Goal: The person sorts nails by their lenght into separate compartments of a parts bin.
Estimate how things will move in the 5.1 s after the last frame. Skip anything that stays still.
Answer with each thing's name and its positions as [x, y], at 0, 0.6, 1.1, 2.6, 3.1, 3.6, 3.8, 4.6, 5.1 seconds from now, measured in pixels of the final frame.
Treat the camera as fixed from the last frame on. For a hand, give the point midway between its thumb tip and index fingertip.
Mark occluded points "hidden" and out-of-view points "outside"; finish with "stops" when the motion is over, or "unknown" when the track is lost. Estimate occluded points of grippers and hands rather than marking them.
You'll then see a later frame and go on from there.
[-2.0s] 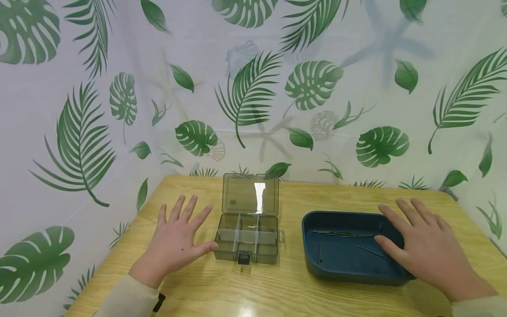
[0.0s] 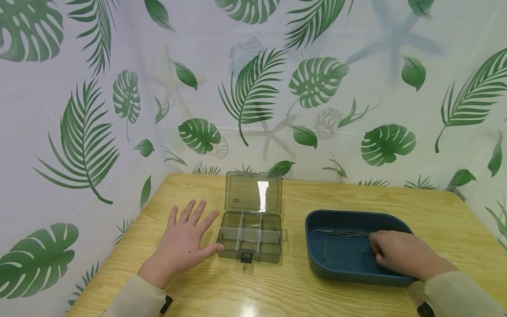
long nail: hidden [369, 252] [369, 250] [298, 219] [273, 228] [269, 231] [264, 250] stops
right hand: [374, 245] [373, 244] [372, 244] [308, 218] [283, 223] [278, 227] [280, 226] [308, 218] [324, 231]

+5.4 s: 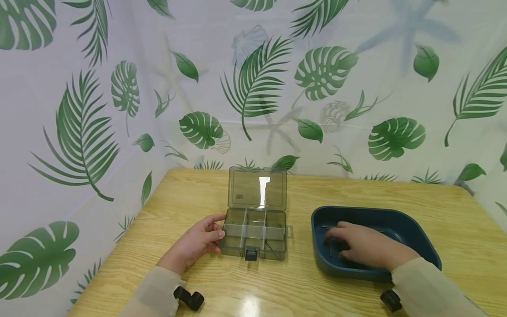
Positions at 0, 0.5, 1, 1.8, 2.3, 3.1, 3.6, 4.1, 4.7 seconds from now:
short nail: hidden hidden [341, 243] [317, 225] [287, 211] [272, 207] [279, 225] stops
right hand: [331, 242] [339, 242] [340, 235] [320, 216] [295, 207] [282, 204] [282, 203] [293, 202] [311, 206]

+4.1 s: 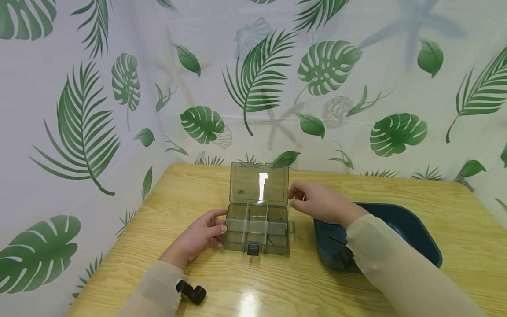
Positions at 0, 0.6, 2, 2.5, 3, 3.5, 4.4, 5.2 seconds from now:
long nail: [337, 240] [337, 240] [335, 240] [335, 243] [334, 229] [317, 216] [275, 225] [280, 242]
right hand: [295, 198] [313, 202] [336, 235] [339, 235] [335, 224] [322, 214] [284, 220] [288, 220]

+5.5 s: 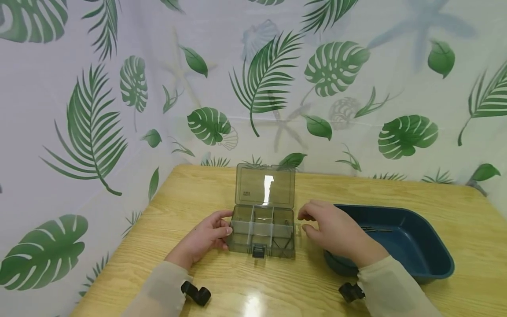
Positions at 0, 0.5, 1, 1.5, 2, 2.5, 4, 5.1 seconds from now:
long nail: hidden hidden hidden hidden [361, 236] [362, 239] [289, 226] [281, 241]
right hand: [304, 219] [334, 216] [352, 218] [362, 224] [365, 232] [364, 230] [297, 220] [297, 219]

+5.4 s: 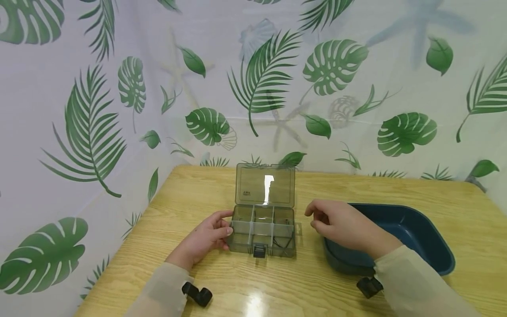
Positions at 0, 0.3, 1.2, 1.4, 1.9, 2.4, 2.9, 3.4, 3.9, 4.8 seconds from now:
short nail: [337, 224] [337, 224] [337, 224] [341, 232] [342, 237] [335, 218] [302, 209] [281, 206] [278, 207] [286, 221]
right hand: [311, 214] [331, 211] [338, 225] [341, 232] [343, 230] [339, 215] [309, 206] [290, 203] [286, 203] [315, 204]

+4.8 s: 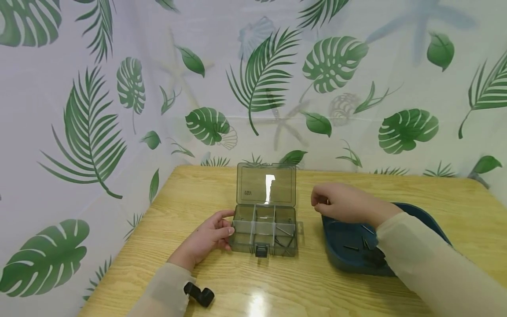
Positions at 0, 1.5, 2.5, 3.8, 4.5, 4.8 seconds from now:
short nail: hidden [385, 239] [354, 216] [278, 211] [265, 208] [264, 217]
right hand: [317, 203] [378, 234] [352, 210] [283, 207] [270, 205] [272, 205]

